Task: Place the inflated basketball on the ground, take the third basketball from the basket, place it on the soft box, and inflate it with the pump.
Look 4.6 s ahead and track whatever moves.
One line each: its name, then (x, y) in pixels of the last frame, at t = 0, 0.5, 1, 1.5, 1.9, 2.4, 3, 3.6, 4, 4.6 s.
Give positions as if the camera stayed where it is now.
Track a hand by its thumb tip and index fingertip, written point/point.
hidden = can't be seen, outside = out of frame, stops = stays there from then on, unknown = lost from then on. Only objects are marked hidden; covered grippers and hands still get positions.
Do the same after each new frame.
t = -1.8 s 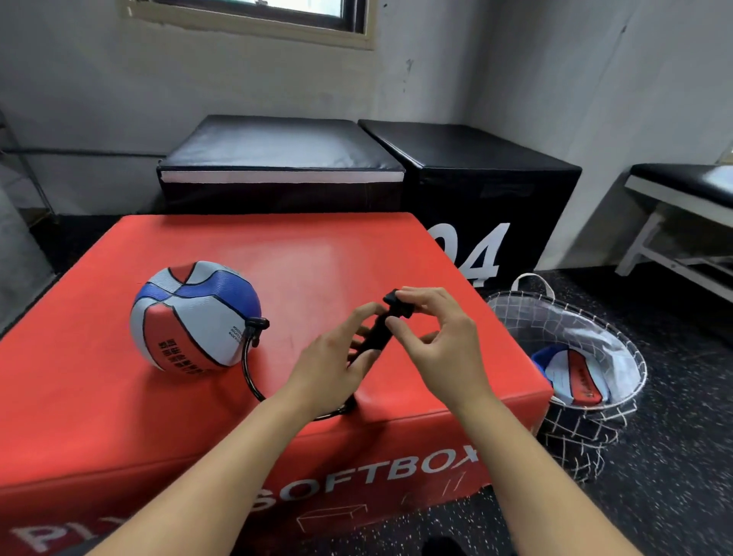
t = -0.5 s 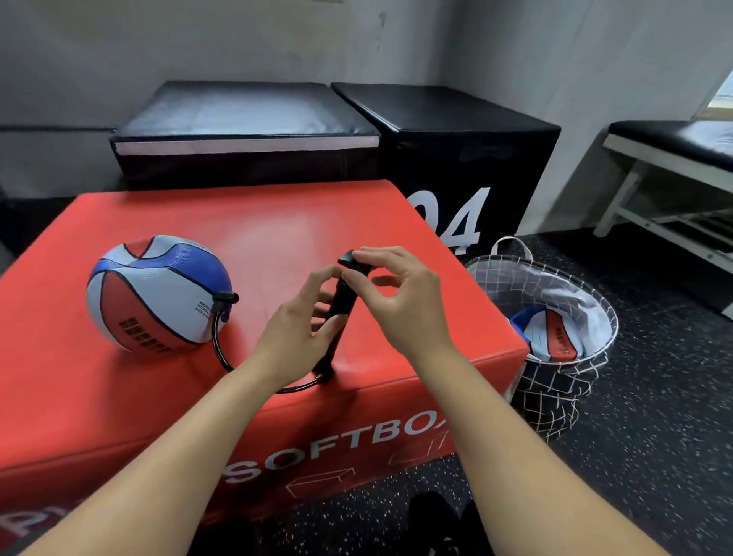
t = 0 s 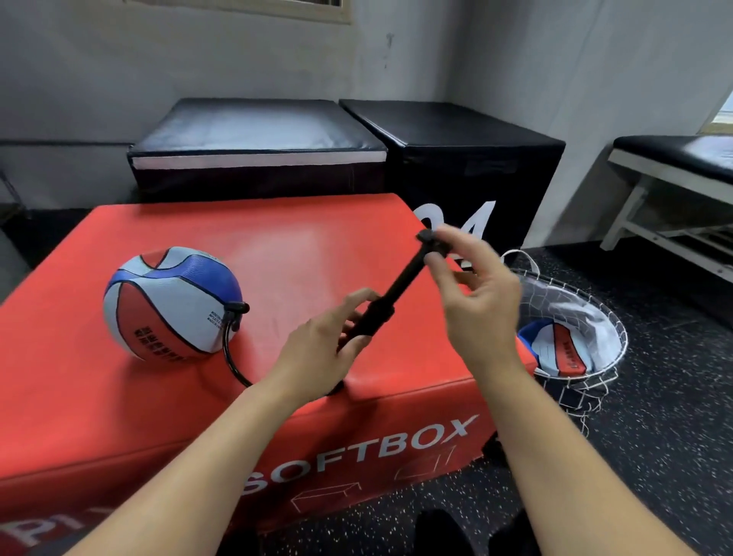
black hand pump with hose: (376, 315) (368, 311) (358, 327) (397, 321) (370, 315) (368, 327) (387, 315) (359, 323) (397, 319) (360, 319)
left hand: (364, 339)/(381, 297) (358, 336)/(373, 292) (359, 334)/(371, 288) (378, 342)/(398, 300) (364, 334)/(378, 291) (371, 336)/(388, 291) (374, 338)/(391, 296) (363, 334)/(377, 287) (381, 341)/(399, 300) (359, 334)/(371, 290)
right hand: (434, 257)/(434, 233) (426, 238)/(422, 228) (373, 292)/(385, 280) (492, 244)/(493, 237) (416, 251)/(414, 246) (397, 290)/(402, 282) (469, 238)/(464, 231) (384, 290)/(388, 275) (488, 249)/(490, 237) (391, 269)/(392, 253)

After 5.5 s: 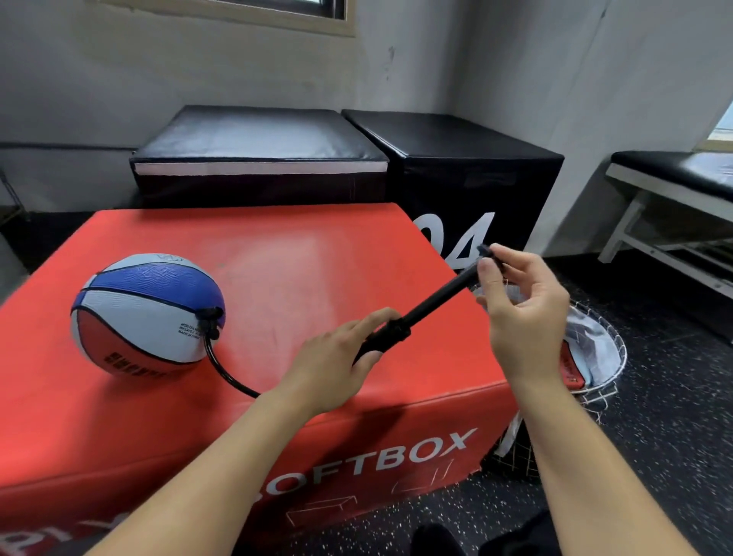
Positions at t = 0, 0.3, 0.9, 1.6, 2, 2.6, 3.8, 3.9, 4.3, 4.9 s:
black hand pump with hose: (396, 330) (367, 330) (382, 332) (360, 328) (362, 335) (397, 329) (401, 333) (396, 329) (362, 332) (393, 332)
left hand: (376, 350)/(397, 310) (363, 345)/(379, 298) (375, 351)/(390, 303) (359, 345)/(370, 296) (367, 345)/(378, 293) (380, 350)/(399, 309) (384, 352)/(405, 312) (380, 351)/(401, 311) (362, 347)/(376, 297) (380, 351)/(399, 308)
right hand: (489, 259)/(491, 249) (400, 284)/(405, 269) (439, 280)/(441, 264) (388, 278)/(390, 261) (383, 295)/(387, 286) (492, 256)/(495, 244) (508, 266)/(510, 254) (498, 260)/(499, 248) (389, 292)/(393, 271) (473, 273)/(476, 259)

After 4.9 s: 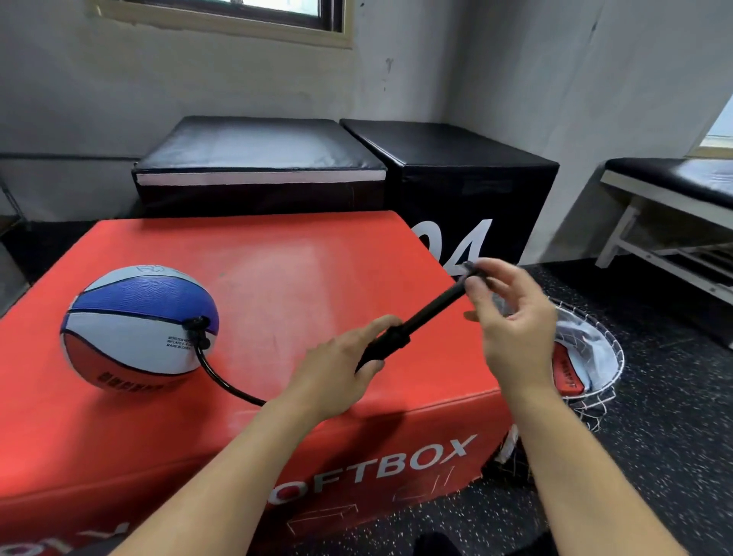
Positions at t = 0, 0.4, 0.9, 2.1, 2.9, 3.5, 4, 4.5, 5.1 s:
red, white and blue basketball: (140, 328) (140, 328) (140, 328) (124, 312) (101, 330) (74, 334) (49, 337) (38, 339) hidden
black hand pump with hose: (393, 339) (386, 336) (361, 340) (344, 337) (344, 337) (336, 337) (350, 340) stops
left hand: (380, 358)/(398, 316) (374, 357)/(392, 314) (364, 351)/(376, 303) (150, 325)/(117, 275) (140, 334)/(108, 284) (114, 338)/(83, 286) (67, 370)/(10, 291) (58, 359)/(9, 290) outside
right hand: (470, 281)/(473, 267) (454, 277)/(458, 262) (389, 311)/(391, 290) (193, 305)/(213, 266) (166, 300)/(165, 294) (174, 272)/(170, 266) (103, 331)/(134, 278) (102, 357)/(130, 286) outside

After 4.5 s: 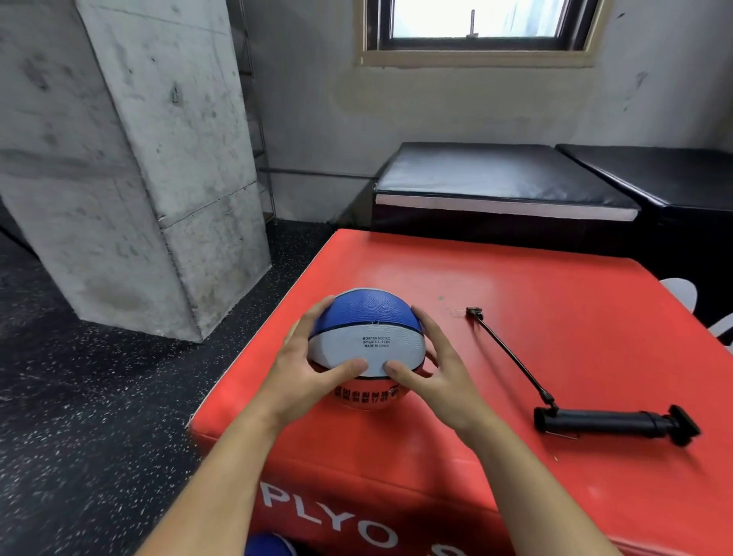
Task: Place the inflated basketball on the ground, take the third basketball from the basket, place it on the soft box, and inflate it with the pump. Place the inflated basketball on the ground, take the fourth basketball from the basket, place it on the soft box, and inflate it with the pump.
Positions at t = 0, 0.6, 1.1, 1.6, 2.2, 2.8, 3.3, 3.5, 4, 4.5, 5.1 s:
red, white and blue basketball: (365, 346) outside outside outside outside outside hidden hidden hidden hidden hidden
left hand: (368, 366)/(338, 294) outside/(151, 407) outside outside outside outside/(336, 509) outside outside outside outside outside
right hand: (383, 368)/(408, 307) outside/(425, 371) outside/(340, 529) outside outside outside/(399, 517) outside outside outside outside outside

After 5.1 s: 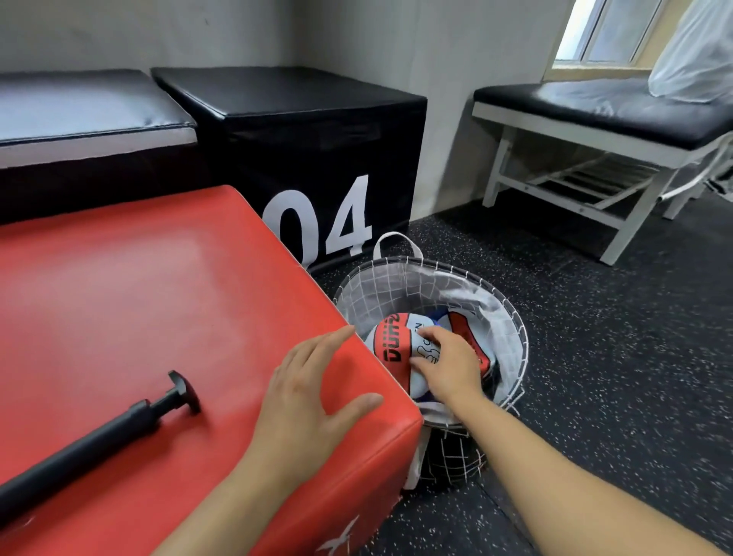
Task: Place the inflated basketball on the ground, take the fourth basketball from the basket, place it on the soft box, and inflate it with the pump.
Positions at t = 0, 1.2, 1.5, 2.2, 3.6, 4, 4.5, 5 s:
black hand pump with hose: (74, 457) (74, 457) (74, 457) (74, 457) (116, 448) (220, 442) (218, 436) outside
deflated red, white and blue basketball: (407, 353) hidden hidden hidden outside hidden hidden hidden

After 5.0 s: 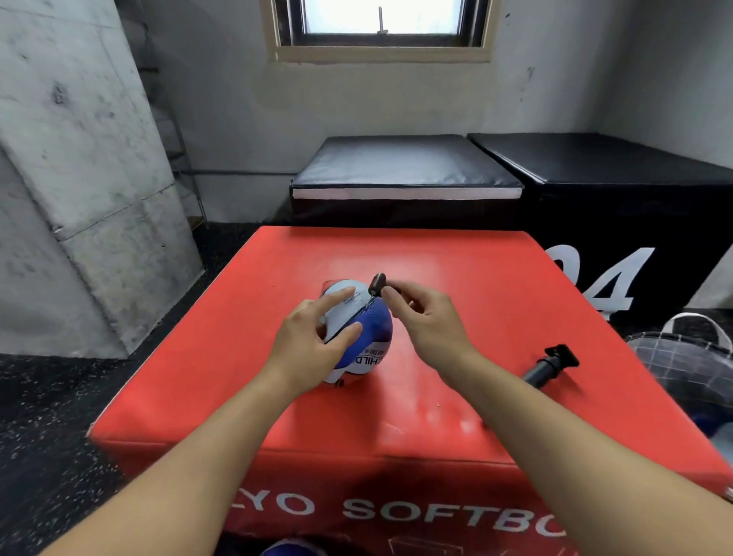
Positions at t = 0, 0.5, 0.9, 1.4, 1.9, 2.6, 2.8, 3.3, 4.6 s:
black hand pump with hose: (531, 381) (553, 397) (554, 404) (558, 416) (549, 414) (479, 515) (463, 523) (466, 528) (456, 390)
deflated red, white and blue basketball: (355, 329) (349, 333) (350, 332) (353, 334) (351, 334) (363, 296) (366, 299) (368, 307) (368, 307)
left hand: (358, 325)/(352, 290) (348, 319)/(344, 291) (349, 320)/(348, 292) (353, 320)/(353, 298) (346, 320)/(350, 301) (383, 335)/(380, 282) (388, 333)/(383, 281) (450, 419)/(465, 387) (451, 341)/(463, 314)
right hand: (385, 289)/(375, 287) (385, 296)/(379, 287) (385, 299)/(378, 289) (384, 300)/(376, 285) (375, 310)/(364, 294) (503, 459)/(515, 435) (465, 460)/(479, 440) (463, 448)/(456, 438) (462, 418)/(457, 413)

